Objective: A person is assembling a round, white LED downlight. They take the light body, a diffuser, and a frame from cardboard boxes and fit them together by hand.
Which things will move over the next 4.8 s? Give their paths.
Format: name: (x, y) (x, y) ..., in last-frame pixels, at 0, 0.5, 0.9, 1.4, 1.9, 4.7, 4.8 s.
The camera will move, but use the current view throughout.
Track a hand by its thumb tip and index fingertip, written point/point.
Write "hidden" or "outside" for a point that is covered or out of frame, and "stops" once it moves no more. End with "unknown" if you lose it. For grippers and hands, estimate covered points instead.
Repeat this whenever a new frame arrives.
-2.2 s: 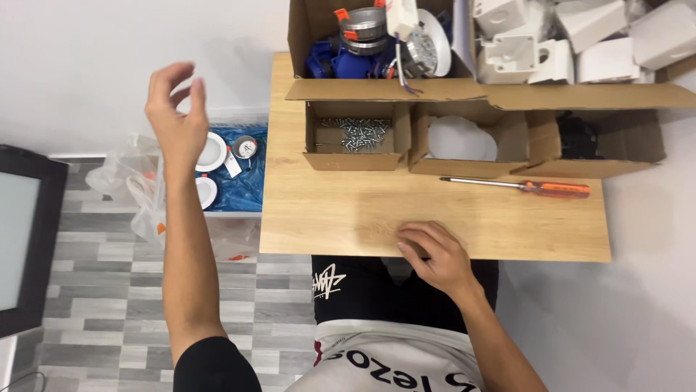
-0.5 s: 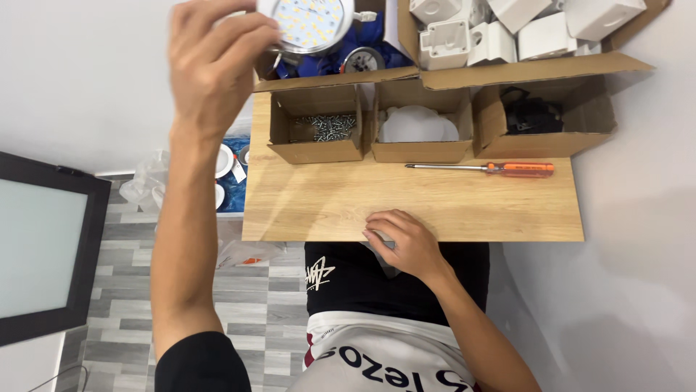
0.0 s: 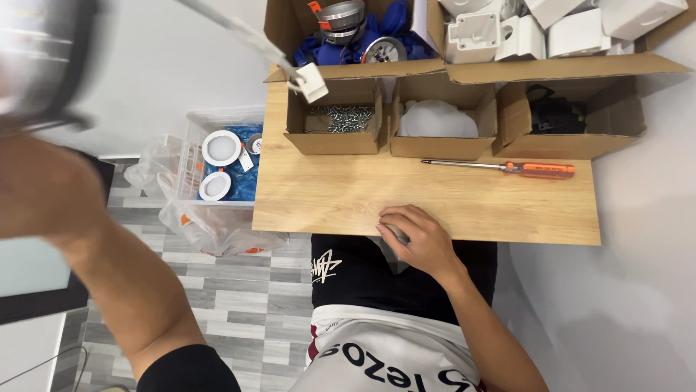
round LED light body with wired driver: (33, 57) (23, 109) (197, 140) (267, 202) (328, 219) (344, 196) (344, 196)
white ring frame: hidden hidden hidden hidden hidden (625, 80) (587, 120)
left hand: outside/(24, 137) outside/(41, 194) (136, 180)/(173, 183) (238, 238)/(255, 247) (294, 244)/(310, 252) (391, 269)/(388, 261) (396, 270)/(392, 261)
right hand: (382, 232)/(383, 229) (381, 230)/(381, 227) (379, 230)/(379, 227) (336, 240)/(335, 205) (308, 195)/(297, 183) (680, 124)/(678, 120) (645, 150)/(650, 149)

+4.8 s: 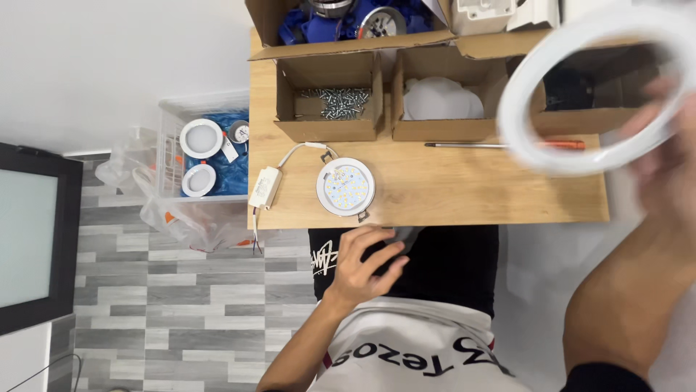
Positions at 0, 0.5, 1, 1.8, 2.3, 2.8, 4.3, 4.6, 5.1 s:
white ring frame: (598, 89) (442, 193) stops
frosted white diffuser disc: (435, 100) (435, 100) (435, 100) (430, 98) (468, 67) (480, 157) (442, 195) stops
left hand: (407, 261)/(403, 252) (455, 251)/(447, 225) (443, 242)/(441, 228) (440, 243)/(440, 228) (440, 244)/(439, 228) (445, 239)/(425, 198) (444, 233)/(421, 192) stops
right hand: (662, 120)/(665, 119) (483, 202)/(472, 195) (483, 182)/(486, 172) (418, 120)/(439, 93) (485, 57)/(485, 59) (524, 144)/(523, 145) (464, 197)/(471, 184) stops

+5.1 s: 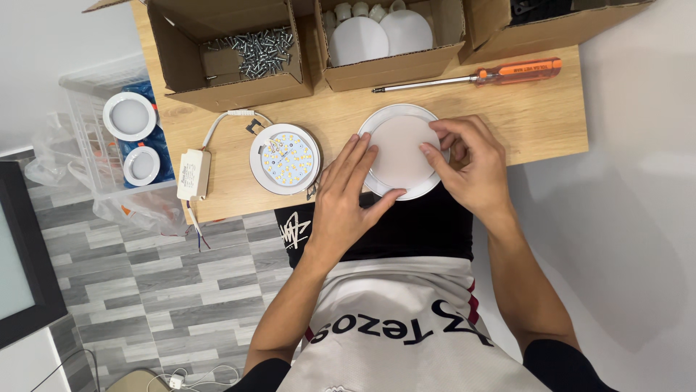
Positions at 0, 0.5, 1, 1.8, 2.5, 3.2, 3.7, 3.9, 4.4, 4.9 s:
round LED light body with wired driver: (286, 159) (286, 159) (286, 159) (286, 159) (289, 159) (334, 292) (399, 289) (418, 254) (414, 167) (405, 151)
left hand: (407, 196)/(378, 154) (406, 196)/(382, 158) (405, 195)/(382, 160) (311, 200)/(310, 191) (329, 193)/(290, 126) (353, 357)/(316, 250) (407, 355)/(389, 262) (412, 306)/(394, 244) (396, 185)/(387, 151) (381, 156)/(372, 136)
right hand: (426, 151)/(433, 131) (423, 155)/(430, 135) (422, 156)/(425, 143) (391, 177)/(390, 174) (363, 189)/(360, 183) (351, 277)/(338, 246) (418, 281)/(415, 261) (426, 259)/(435, 236) (433, 183)/(445, 158) (424, 164)/(429, 119)

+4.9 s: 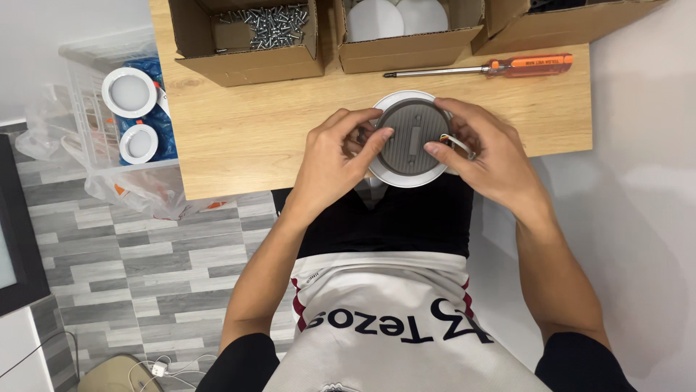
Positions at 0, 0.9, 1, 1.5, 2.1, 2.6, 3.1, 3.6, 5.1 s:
round LED light body with wired driver: (413, 137) (413, 138) (413, 137) (412, 137) (412, 138) (410, 137) (420, 143) (418, 175) (415, 197)
white ring frame: (410, 138) (410, 138) (410, 138) (410, 138) (410, 138) (410, 138) (422, 142) (430, 172) (431, 197)
left hand: (390, 140)/(382, 120) (393, 140)/(387, 120) (393, 141)/(387, 120) (394, 140)/(386, 120) (394, 139)/(387, 119) (407, 168)/(414, 113) (416, 190)/(438, 117) (432, 223)/(439, 139) (432, 255)/(432, 167)
right hand: (431, 152)/(439, 107) (434, 150)/(438, 112) (433, 150)/(438, 112) (432, 151)/(437, 114) (432, 153)/(437, 116) (429, 154)/(436, 118) (428, 159)/(453, 111) (434, 257)/(457, 132) (410, 269)/(440, 138)

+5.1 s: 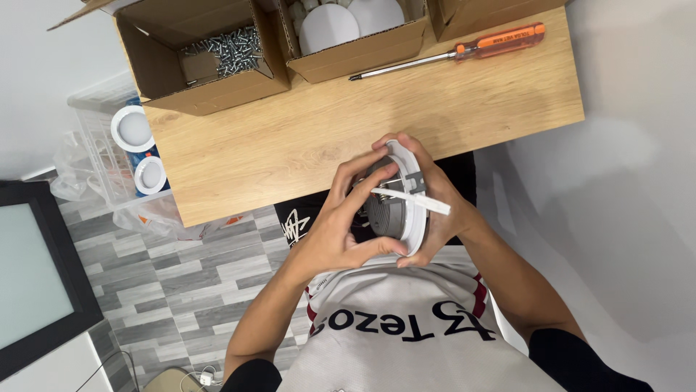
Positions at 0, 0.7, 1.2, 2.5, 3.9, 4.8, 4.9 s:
round LED light body with wired driver: (389, 201) (383, 204) (376, 218) (344, 246) (272, 259) (277, 275) (263, 278)
white ring frame: (407, 198) (402, 202) (391, 212) (354, 244) (273, 255) (277, 274) (263, 277)
frosted white diffuser disc: hidden hidden hidden (354, 244) (270, 255) (275, 275) (262, 278)
left hand: (412, 258)/(399, 170) (408, 263)/(383, 171) (396, 281)/(379, 187) (326, 300)/(348, 205) (237, 259)/(262, 234) (257, 272)/(279, 257) (244, 273)/(267, 256)
right hand: (398, 273)/(403, 139) (394, 276)/(396, 137) (367, 259)/(382, 148) (359, 284)/(353, 217) (315, 296)/(296, 272) (286, 265)/(251, 252) (288, 266)/(256, 248)

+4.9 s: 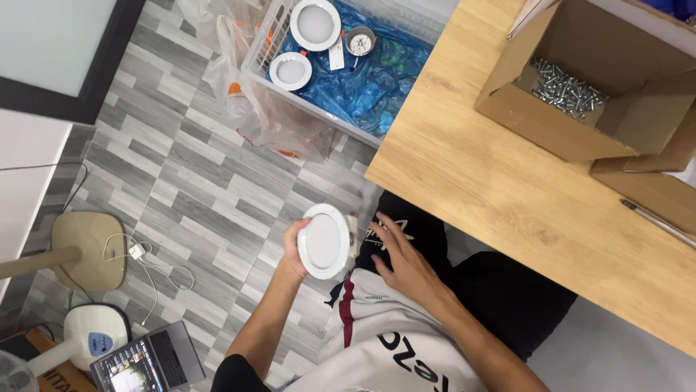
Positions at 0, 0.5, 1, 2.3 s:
round LED light body with wired driver: (324, 242) (301, 55) (315, 4) (342, 13)
white ring frame: (324, 241) (301, 54) (315, 1) (342, 11)
frosted white diffuser disc: (323, 241) (301, 54) (315, 1) (342, 11)
left hand: (311, 223)/(332, 223) (282, 62)/(289, 49) (300, 4)/outside (341, 46)/(333, 34)
right hand: (380, 263)/(373, 229) (392, 261)/(396, 237) (392, 261)/(400, 239) (398, 254)/(399, 234)

